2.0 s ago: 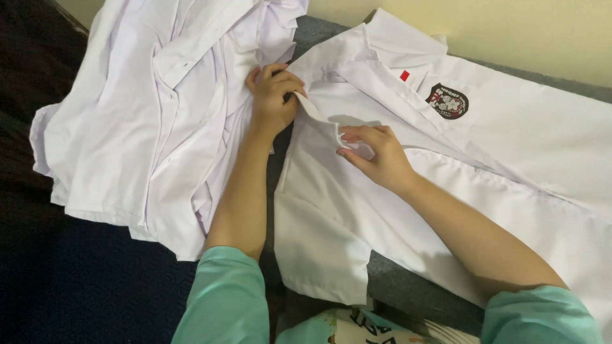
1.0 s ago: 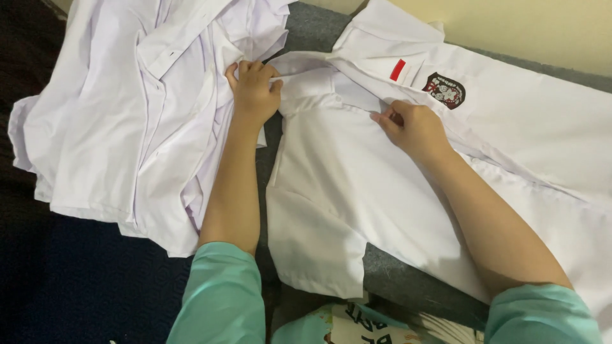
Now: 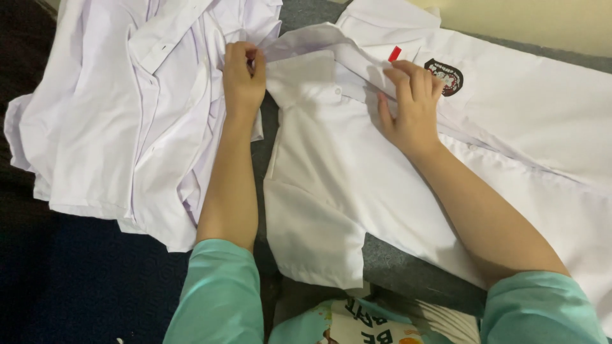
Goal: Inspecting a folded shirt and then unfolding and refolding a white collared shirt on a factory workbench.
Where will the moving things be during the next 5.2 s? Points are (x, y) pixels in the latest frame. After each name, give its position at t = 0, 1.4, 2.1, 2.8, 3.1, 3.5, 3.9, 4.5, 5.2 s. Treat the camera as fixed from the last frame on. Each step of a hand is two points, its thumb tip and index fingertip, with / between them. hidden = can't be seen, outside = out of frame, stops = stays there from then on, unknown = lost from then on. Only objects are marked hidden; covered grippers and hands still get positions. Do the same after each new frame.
white collared shirt with badge and flag patch: (457, 145) (455, 145) (448, 148) (444, 148) (442, 146) (440, 146) (436, 146) (431, 155) (431, 153)
left hand: (258, 54)/(255, 56) (295, 139)/(278, 145) (294, 134)/(298, 118) (282, 163)/(268, 160) (272, 159)/(261, 165) (272, 187)/(264, 185) (266, 192)/(265, 192) (266, 228)/(262, 229) (341, 152)/(340, 131)
right hand: (380, 93)/(385, 74) (349, 127)/(346, 109) (300, 216)/(292, 187) (321, 270)/(300, 255) (312, 302)/(304, 279) (588, 285)/outside (606, 316)/outside outside outside

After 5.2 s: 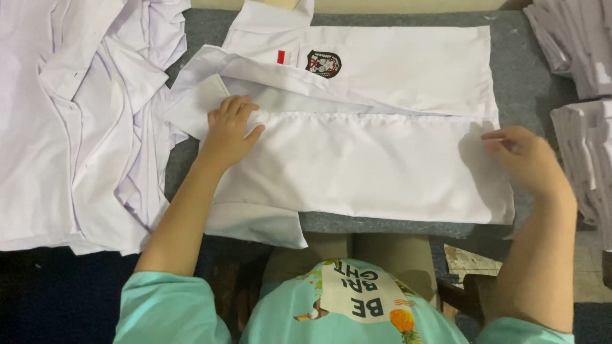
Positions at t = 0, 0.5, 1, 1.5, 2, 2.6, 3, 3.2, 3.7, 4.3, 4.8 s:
left hand: (260, 128)/(255, 110) (255, 106)/(236, 102) (247, 110)/(228, 88) (206, 177)/(202, 195) (197, 182)/(195, 196) (218, 169)/(209, 164) (262, 180)/(242, 162) (235, 176)/(208, 160) (200, 179)/(194, 183) (223, 83)/(241, 96) (157, 66)/(202, 83)
right hand: (496, 144)/(485, 142) (492, 124)/(497, 117) (501, 129)/(505, 119) (501, 207)/(518, 231) (511, 220)/(507, 230) (515, 188)/(513, 180) (392, 188)/(389, 187) (420, 181)/(416, 175) (527, 179)/(535, 187) (472, 130)/(467, 129) (499, 109)/(499, 96)

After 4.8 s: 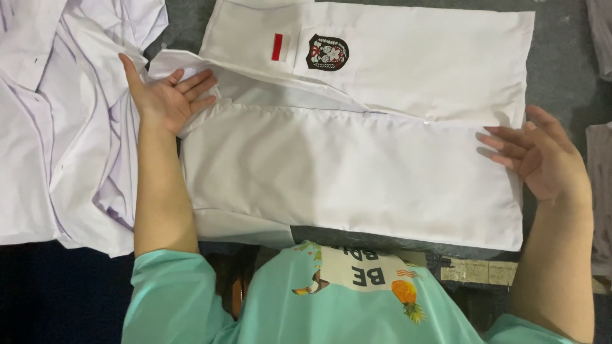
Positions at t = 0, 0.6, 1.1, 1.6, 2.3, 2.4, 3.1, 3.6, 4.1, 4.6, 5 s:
white collared shirt with badge and flag patch: (350, 113) (350, 116) (349, 120) (347, 119) (349, 124) (349, 124) (349, 132) (349, 128) (347, 130) (351, 125) (350, 121)
left hand: (124, 58)/(184, 70) (128, 45)/(189, 67) (184, 96)/(181, 80) (193, 83)/(175, 79) (178, 47)/(126, 36) (200, 20)/(160, 15) outside/(212, 5) outside/(214, 1) outside (219, 89)/(180, 65) (193, 88)/(189, 75)
right hand: (526, 125)/(528, 107) (522, 120)/(524, 118) (518, 123)/(516, 124) (513, 127)/(510, 126) (539, 64)/(562, 62) (534, 43)/(554, 41) (522, 9)/(524, 17) (530, 11)/(533, 19) (526, 14)/(531, 23) outside (387, 110)/(393, 85)

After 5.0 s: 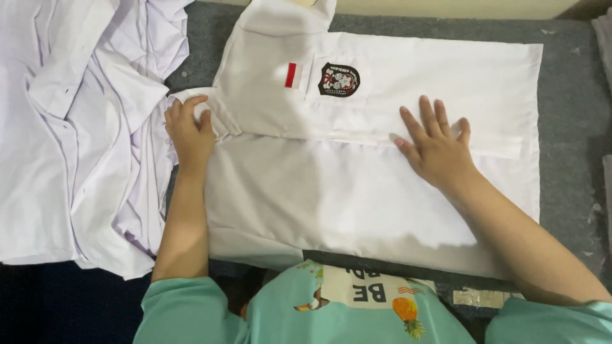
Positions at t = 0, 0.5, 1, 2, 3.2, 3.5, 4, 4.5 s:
left hand: (209, 113)/(206, 101) (205, 113)/(202, 101) (332, 89)/(312, 61) (268, 55)/(248, 40) (307, 60)/(291, 41) (275, 56)/(260, 41) (295, 60)/(277, 40) (274, 57)/(258, 40)
right hand: (398, 138)/(403, 113) (469, 125)/(490, 100) (401, 94)/(420, 65) (552, 60)/(547, 64) (440, 80)/(454, 48) (494, 65)/(505, 44) (493, 62)/(533, 34) (507, 68)/(530, 48)

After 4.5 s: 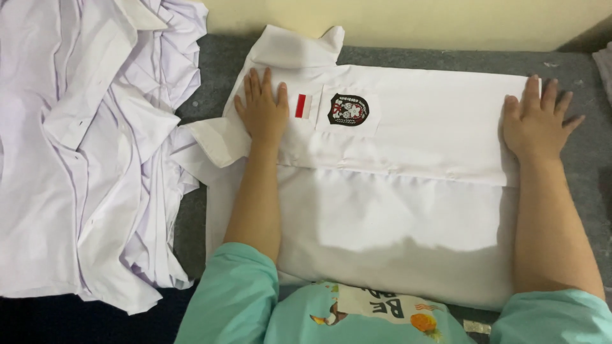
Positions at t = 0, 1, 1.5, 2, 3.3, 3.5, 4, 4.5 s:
left hand: (283, 86)/(267, 70) (290, 101)/(275, 90) (228, 138)/(239, 124) (245, 124)/(256, 118) (244, 150)/(251, 139) (247, 153)/(252, 141) (245, 151)/(250, 140) (244, 146)/(251, 138)
right hand: (514, 97)/(535, 78) (358, 168)/(358, 143) (271, 181)/(270, 176) (257, 166)/(258, 157) (257, 155)/(257, 149) stops

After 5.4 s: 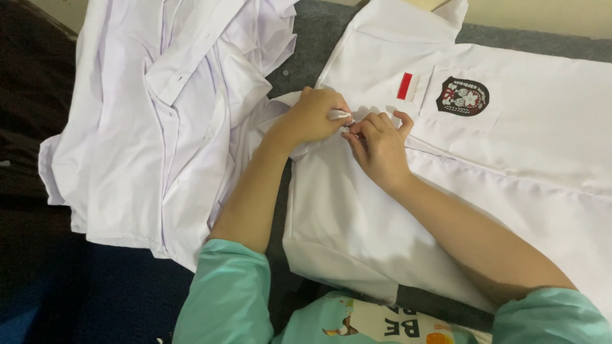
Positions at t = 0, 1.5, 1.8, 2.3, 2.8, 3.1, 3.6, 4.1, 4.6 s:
left hand: (348, 122)/(351, 120) (349, 131)/(349, 133) (343, 134)/(342, 131) (341, 134)/(343, 126) (340, 135)/(341, 134) (346, 134)/(347, 126) (348, 129)/(342, 130) (338, 124)/(341, 125) (337, 135)/(333, 128)
right hand: (345, 134)/(355, 134) (348, 136)/(356, 133) (352, 134)/(358, 136) (353, 133)/(359, 134) (351, 136)/(356, 137) (352, 133)/(357, 133) (355, 133)/(358, 132) (354, 124)/(353, 128) (354, 139)/(357, 132)

